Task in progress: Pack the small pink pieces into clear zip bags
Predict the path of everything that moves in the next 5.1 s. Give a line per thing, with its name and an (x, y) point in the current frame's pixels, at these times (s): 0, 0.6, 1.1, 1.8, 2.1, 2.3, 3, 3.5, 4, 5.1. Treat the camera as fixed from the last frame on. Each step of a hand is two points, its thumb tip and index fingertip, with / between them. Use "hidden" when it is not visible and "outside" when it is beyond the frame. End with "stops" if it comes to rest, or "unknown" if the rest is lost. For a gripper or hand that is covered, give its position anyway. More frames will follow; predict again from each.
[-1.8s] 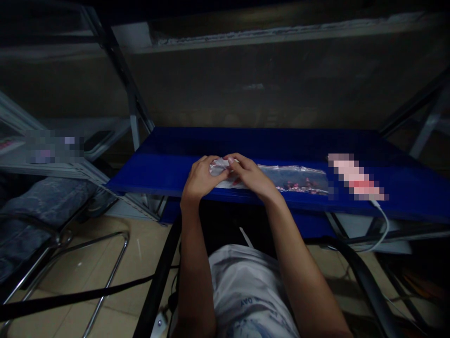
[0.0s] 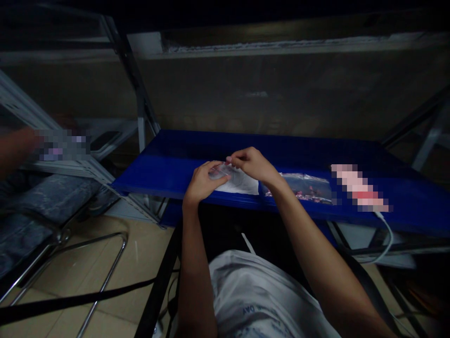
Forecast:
clear zip bag with pink pieces: (221, 174) (217, 174) (218, 173) (213, 170) (210, 171) (210, 171) (219, 173) (213, 171) (219, 174) (217, 172)
left hand: (229, 178)/(225, 164) (225, 179)/(220, 171) (225, 179)/(223, 168) (221, 176)/(216, 166) (218, 174)/(214, 165) (218, 174)/(214, 165) (225, 177)/(221, 166) (220, 177)/(215, 165) stops
right hand: (229, 159)/(228, 167) (232, 172)/(228, 172) (222, 168)/(223, 170) (230, 165)/(224, 166) (229, 168)/(223, 170) (230, 168)/(223, 170) (221, 160)/(220, 166) (227, 171)/(223, 171) (227, 163)/(226, 165) (222, 161)/(222, 165)

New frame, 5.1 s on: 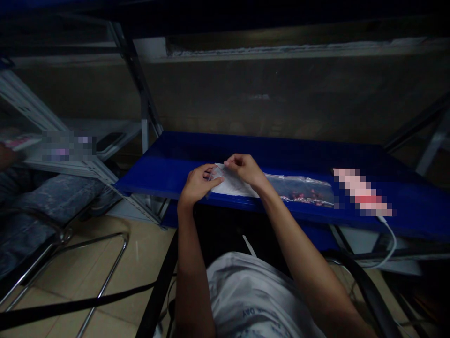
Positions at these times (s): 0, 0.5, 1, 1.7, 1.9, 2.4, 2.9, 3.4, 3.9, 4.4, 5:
clear zip bag with pink pieces: (219, 174) (227, 176) (238, 177) (245, 183) (247, 183) (249, 182) (249, 181) (249, 181) (251, 183) (286, 181) (291, 187)
left hand: (223, 179)/(218, 169) (236, 183)/(235, 171) (246, 182)/(239, 162) (244, 168)/(243, 168) (248, 169)/(245, 169) (247, 171)/(244, 173) (248, 170)/(244, 172) (249, 169)/(246, 172) (256, 172)/(252, 174) (282, 165)/(278, 169) (296, 173)/(294, 172)
right hand: (223, 163)/(224, 167) (229, 172)/(230, 181) (243, 176)/(246, 183) (252, 172)/(254, 174) (256, 173)/(258, 178) (261, 172)/(262, 175) (258, 170)/(258, 170) (255, 169)/(254, 171) (257, 172)/(255, 175) (294, 166)/(292, 163) (317, 186)/(313, 180)

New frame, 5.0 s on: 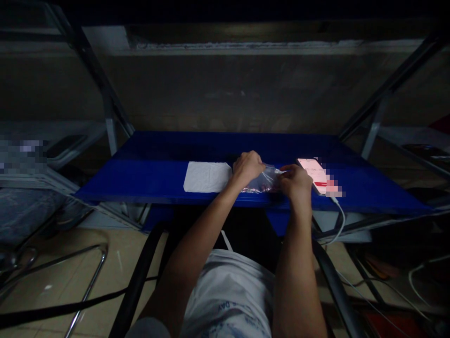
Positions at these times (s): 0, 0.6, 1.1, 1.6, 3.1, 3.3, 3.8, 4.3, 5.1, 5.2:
clear zip bag with pink pieces: (260, 179) (255, 181) (255, 181) (255, 181) (266, 181) (269, 180) (272, 180) (260, 182) stops
small clear zip bag: hidden hidden hidden hidden hidden hidden hidden (245, 162) (227, 164) (225, 162)
left hand: (263, 166)/(262, 166) (235, 158)/(234, 160) (189, 175)/(191, 170) (181, 171)/(184, 166) (259, 179)/(257, 173) (272, 191)/(268, 185) (271, 184)/(272, 175) (243, 158)/(243, 154) (219, 162)/(217, 163) (219, 161)/(216, 164)
right hand: (281, 176)/(278, 171) (280, 163)/(277, 162) (212, 182)/(205, 180) (212, 182)/(206, 178) (281, 172)/(281, 170) (280, 177)/(283, 174) (287, 174)/(287, 169) (255, 159)/(257, 154) (238, 158)/(239, 151) (240, 156)/(240, 152)

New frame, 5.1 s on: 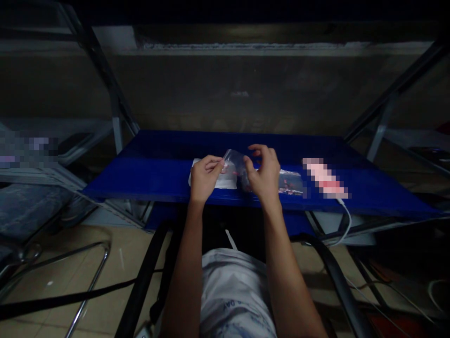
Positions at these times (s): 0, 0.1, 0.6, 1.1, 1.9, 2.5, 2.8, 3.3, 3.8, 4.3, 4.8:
small clear zip bag: (234, 163) (232, 161) (227, 160) (218, 163) (221, 166) (216, 165) (215, 151) (202, 152) stops
left hand: (226, 161)/(224, 162) (226, 160)/(223, 163) (228, 167)/(223, 171) (224, 174)/(214, 177) (210, 167)/(223, 164) (204, 163)/(206, 156) (188, 153)/(188, 145) (196, 161)/(197, 157) stops
right hand: (246, 158)/(246, 151) (247, 155)/(248, 151) (226, 163)/(225, 167) (221, 169)/(219, 175) (221, 163)/(222, 169) (220, 167)/(225, 167) (220, 148)/(223, 150) (207, 149)/(204, 152) (201, 151)/(200, 145) (209, 155)/(206, 151) (209, 152)/(207, 147)

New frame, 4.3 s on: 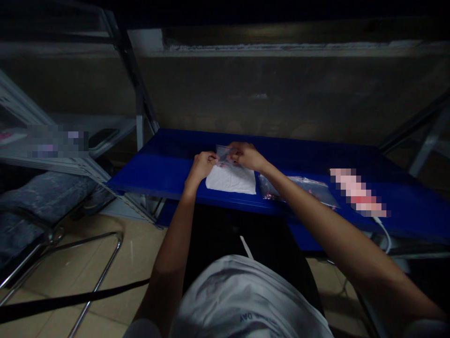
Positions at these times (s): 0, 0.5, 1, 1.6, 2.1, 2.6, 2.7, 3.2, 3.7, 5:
small clear zip bag: (224, 155) (225, 152) (231, 145) (224, 147) (220, 151) (221, 151) (222, 151) stops
small clear zip bag: hidden hidden hidden hidden hidden hidden hidden hidden (280, 186) (260, 168)
left hand: (215, 161)/(219, 160) (216, 161)/(219, 159) (222, 152)/(225, 155) (219, 142)/(217, 138) (211, 152)/(216, 149) (211, 152)/(216, 150) (211, 150)/(216, 148) (279, 191)/(275, 184) (277, 189)/(278, 192) (261, 167)/(260, 167)
right hand: (229, 157)/(225, 153) (229, 155)/(227, 149) (234, 148)/(236, 144) (229, 151)/(232, 146) (225, 155)/(222, 151) (229, 150)/(223, 149) (231, 149)/(226, 147) (280, 180)/(279, 174) (287, 183)/(286, 182) (279, 163)/(282, 161)

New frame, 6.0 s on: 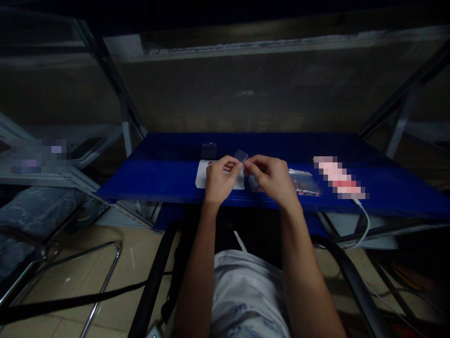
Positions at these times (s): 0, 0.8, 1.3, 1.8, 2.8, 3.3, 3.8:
small clear zip bag: (240, 161) (239, 164) (232, 162) (235, 152) (221, 152) (231, 145) (248, 142)
left hand: (242, 166)/(242, 168) (233, 165)/(241, 161) (224, 164)/(230, 155) (207, 157)/(210, 150) (211, 159)/(217, 154) (210, 138)/(214, 137) (225, 142)/(229, 143)
right hand: (245, 163)/(242, 170) (239, 161)/(241, 165) (240, 166)/(243, 157) (244, 153)/(248, 149) (229, 151)/(221, 148) (241, 142)/(238, 134) (260, 140)/(261, 135)

